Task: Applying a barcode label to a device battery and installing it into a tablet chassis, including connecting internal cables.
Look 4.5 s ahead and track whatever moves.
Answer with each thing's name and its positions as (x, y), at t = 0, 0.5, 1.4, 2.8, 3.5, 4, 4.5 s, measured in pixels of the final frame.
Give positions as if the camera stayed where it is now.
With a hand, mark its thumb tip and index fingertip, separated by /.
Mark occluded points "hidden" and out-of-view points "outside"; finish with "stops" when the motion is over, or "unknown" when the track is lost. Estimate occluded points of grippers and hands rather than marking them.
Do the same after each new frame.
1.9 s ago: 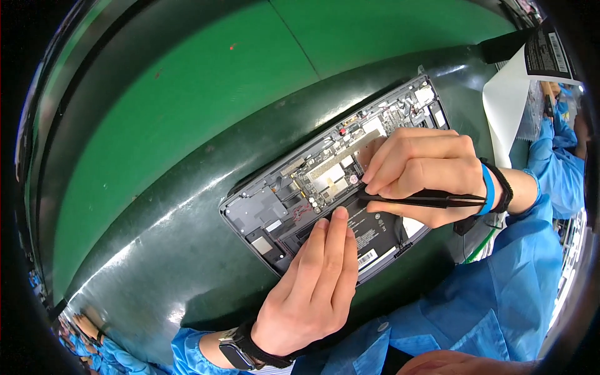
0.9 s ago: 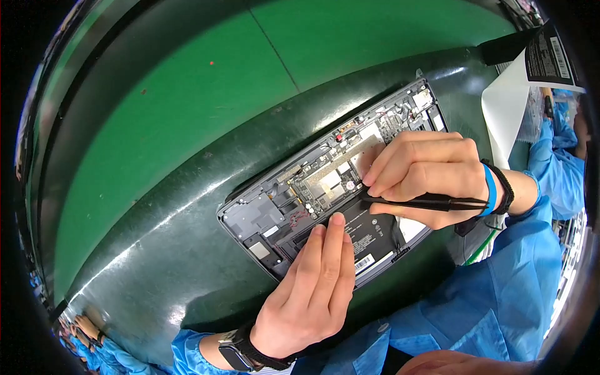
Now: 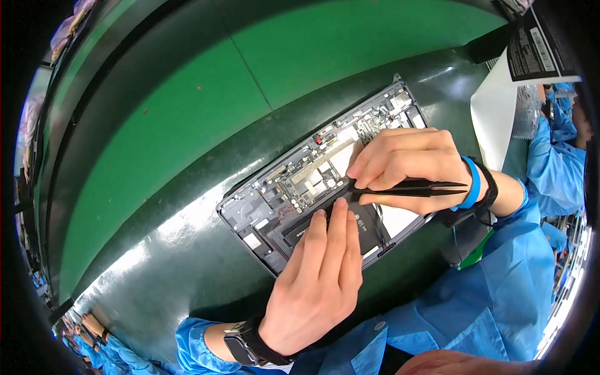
black tweezers: (411, 188) (412, 201) (442, 154) (414, 215) (423, 190) (462, 153) (432, 177)
left hand: (347, 257)/(344, 218) (342, 258)/(341, 222) (368, 268)/(382, 228) (364, 257)/(365, 227) (363, 264)/(370, 224) (356, 270)/(380, 235) (359, 265)/(375, 234)
right hand: (370, 201)/(385, 187) (367, 203)/(382, 189) (399, 166)/(418, 147) (381, 214)/(372, 190) (378, 191)/(394, 179) (421, 161)/(443, 147) (396, 181)/(405, 171)

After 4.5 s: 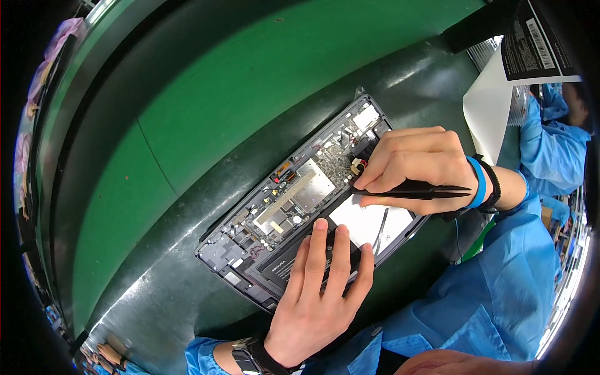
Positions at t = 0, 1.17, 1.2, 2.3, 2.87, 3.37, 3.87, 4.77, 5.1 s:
open tablet chassis with battery: (315, 205) (312, 202) (313, 202) (316, 197) (318, 193) (351, 213) (324, 246) (77, 236) (84, 274)
black tweezers: (412, 191) (401, 206) (400, 209) (449, 146) (431, 165) (459, 150) (428, 167) (408, 191) (423, 178)
left hand: (349, 281)/(362, 250) (359, 274)/(363, 242) (359, 273)/(363, 241) (347, 273)/(366, 236) (346, 273)/(365, 237) (326, 270)/(332, 238) (259, 269)/(224, 248) (77, 259)/(77, 265) (220, 203)/(212, 168)
right hand: (375, 200)/(383, 189) (366, 205)/(373, 189) (366, 206)/(371, 188) (400, 158)/(418, 144) (389, 173)/(401, 159) (420, 170)/(436, 157) (405, 195)/(403, 170) (387, 210)/(395, 205) (402, 182)/(398, 185)

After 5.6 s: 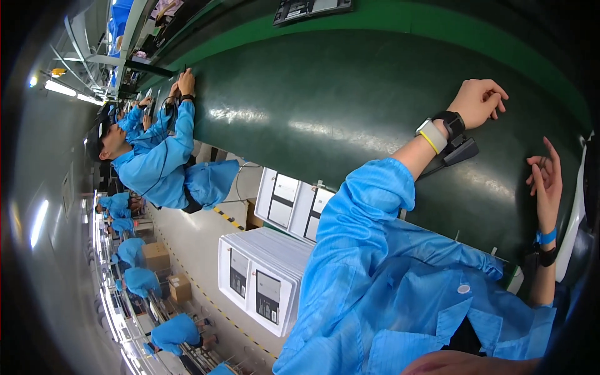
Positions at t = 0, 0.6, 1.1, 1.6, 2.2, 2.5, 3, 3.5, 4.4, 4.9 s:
white tray holding two batteries: (295, 204) (295, 204) (295, 204) (299, 200) (301, 198) (299, 199) (298, 199) (295, 210) (412, 141) (461, 145)
left hand: (497, 95)/(504, 100) (488, 94)/(495, 97) (245, 134)/(252, 131) (259, 179)/(250, 179) (255, 182)/(247, 180) (254, 182)/(247, 184) (253, 174)/(249, 173) (251, 182)/(248, 180) (372, 54)/(365, 48) (466, 64)/(463, 62)
right hand: (538, 165)/(546, 140) (535, 145)/(537, 128) (521, 159)/(522, 158) (517, 170)/(525, 175) (556, 166)/(561, 176) (526, 197)/(529, 182) (340, 210)/(350, 210) (333, 222)/(334, 220) (453, 214)/(442, 211) (490, 280)/(480, 264)

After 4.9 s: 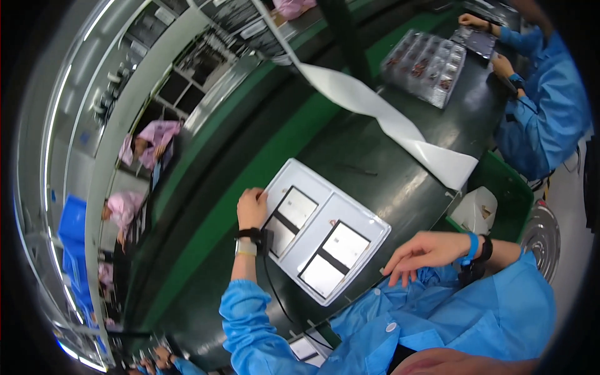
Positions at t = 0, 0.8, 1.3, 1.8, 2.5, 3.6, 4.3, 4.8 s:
white tray holding two batteries: (317, 232) (322, 234) (322, 234) (322, 234) (322, 234) (322, 234) (330, 237) (330, 238)
long backing strip of barcode labels: (375, 108) (287, 65) (242, 88) (264, 78) (275, 92) (368, 105) stops
black barcode label: hidden (319, 104) (241, 95) (267, 132) (261, 143) (284, 228) (277, 217) (292, 195)
left hand: (264, 193)/(263, 192) (280, 148)/(272, 126) (250, 107)/(175, 94) (293, 135)/(269, 113) (241, 136)/(245, 131) (267, 242)/(260, 233) (294, 257)/(274, 234) (293, 254)/(271, 236)
right hand: (400, 269)/(383, 274) (316, 99)/(313, 85) (293, 113)/(288, 104) (299, 132)/(282, 121) (292, 136)/(275, 129) (288, 211)/(291, 207) (284, 204)/(289, 203) (301, 186)/(303, 187)

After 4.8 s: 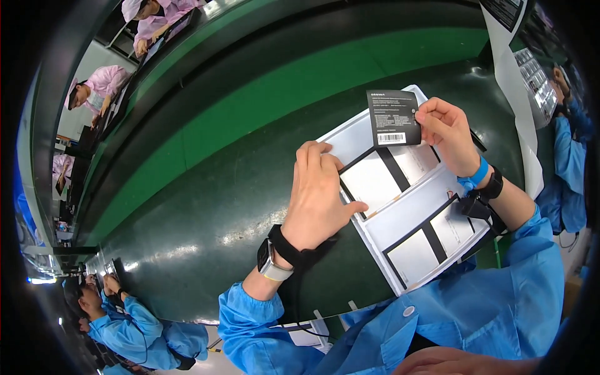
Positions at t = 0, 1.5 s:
black barcode label: (394, 118) (389, 161)
left hand: (358, 200)/(338, 162) (375, 222)/(367, 180)
right hand: (418, 113)/(416, 117) (408, 148)/(413, 151)

